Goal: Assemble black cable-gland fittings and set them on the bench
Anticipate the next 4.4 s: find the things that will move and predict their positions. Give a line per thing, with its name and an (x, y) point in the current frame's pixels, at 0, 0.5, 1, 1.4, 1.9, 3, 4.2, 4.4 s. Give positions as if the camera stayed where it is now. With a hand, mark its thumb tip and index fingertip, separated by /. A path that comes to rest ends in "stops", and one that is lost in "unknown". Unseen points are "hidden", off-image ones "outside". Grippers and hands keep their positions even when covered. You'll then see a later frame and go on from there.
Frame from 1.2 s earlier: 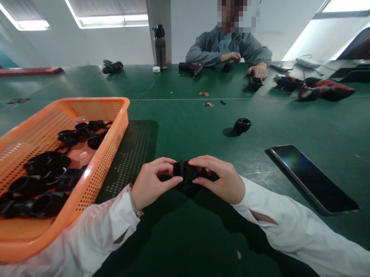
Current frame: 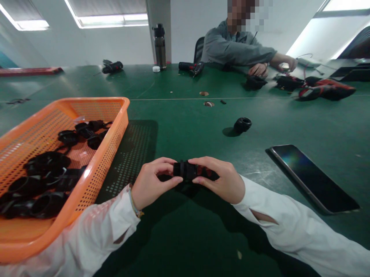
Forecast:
right hand: (192, 176)/(186, 165) (192, 176)/(186, 164) (192, 175)/(186, 163) (192, 175)/(186, 163) (191, 185)/(185, 162) (193, 176)/(189, 167) stops

